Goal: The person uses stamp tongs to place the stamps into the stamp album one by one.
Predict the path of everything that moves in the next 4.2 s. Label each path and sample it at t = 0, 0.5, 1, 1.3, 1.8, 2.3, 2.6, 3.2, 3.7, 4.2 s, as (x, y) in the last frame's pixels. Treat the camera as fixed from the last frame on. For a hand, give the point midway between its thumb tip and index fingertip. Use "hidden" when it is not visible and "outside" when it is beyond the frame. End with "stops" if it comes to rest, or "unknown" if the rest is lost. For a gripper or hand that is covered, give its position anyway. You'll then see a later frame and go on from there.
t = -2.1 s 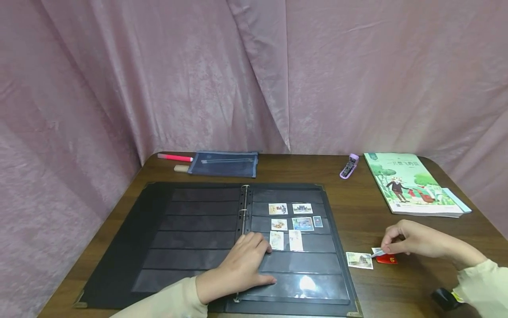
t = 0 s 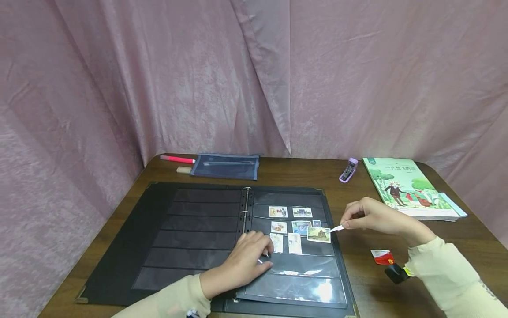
metal stamp tongs: (340, 228) (318, 229) (306, 233) (301, 239) (299, 246) (298, 251) (298, 252) (314, 241) (346, 235) (376, 237)
green and brown picture stamp: (319, 235) (298, 236) (286, 240) (281, 245) (279, 255) (279, 261) stops
right hand: (340, 226) (319, 227) (307, 232) (301, 237) (298, 244) (298, 249) (298, 249) (315, 238) (348, 233) (379, 235)

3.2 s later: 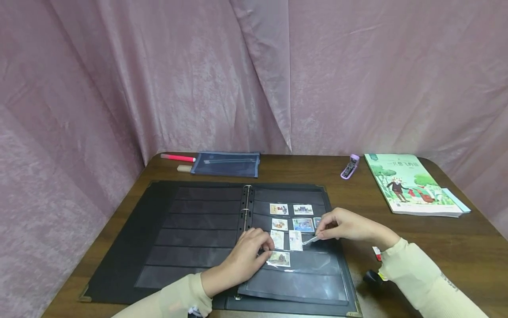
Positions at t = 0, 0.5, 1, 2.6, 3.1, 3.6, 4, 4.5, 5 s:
metal stamp tongs: (315, 238) (347, 232) (378, 234) (414, 250) (408, 250) (406, 244) (394, 237) (370, 232) (346, 235)
red and white stamp: (378, 254) (378, 254) (378, 254) (378, 254) (386, 253) (382, 248) (370, 241) (347, 236) (324, 240)
right hand: (315, 236) (349, 230) (381, 232) (418, 247) (410, 246) (407, 239) (395, 234) (371, 230) (347, 233)

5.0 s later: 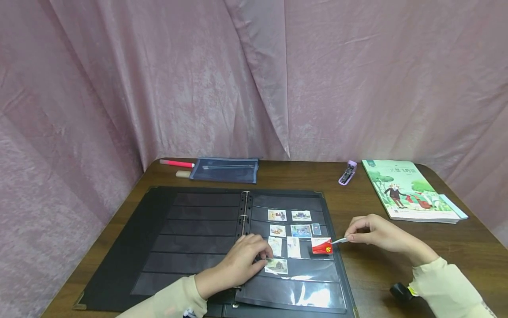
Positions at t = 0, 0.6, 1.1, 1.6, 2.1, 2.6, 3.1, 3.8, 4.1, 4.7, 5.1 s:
metal stamp tongs: (344, 240) (327, 246) (325, 253) (326, 255) (325, 257) (326, 256) (331, 248) (343, 228) (352, 225) (381, 228) (394, 231)
red and white stamp: (321, 246) (306, 251) (304, 258) (306, 264) (306, 267) stops
right hand: (345, 238) (327, 244) (325, 251) (325, 252) (325, 254) (325, 253) (330, 245) (342, 228) (352, 225) (377, 229) (390, 229)

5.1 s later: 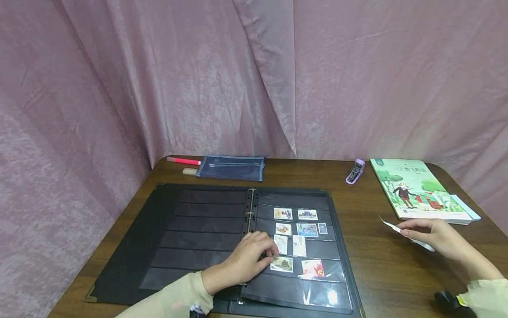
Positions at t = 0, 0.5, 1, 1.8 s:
metal stamp tongs: (402, 231) (411, 236) (413, 238) (415, 239)
right hand: (398, 230) (406, 232) (406, 236) (406, 236)

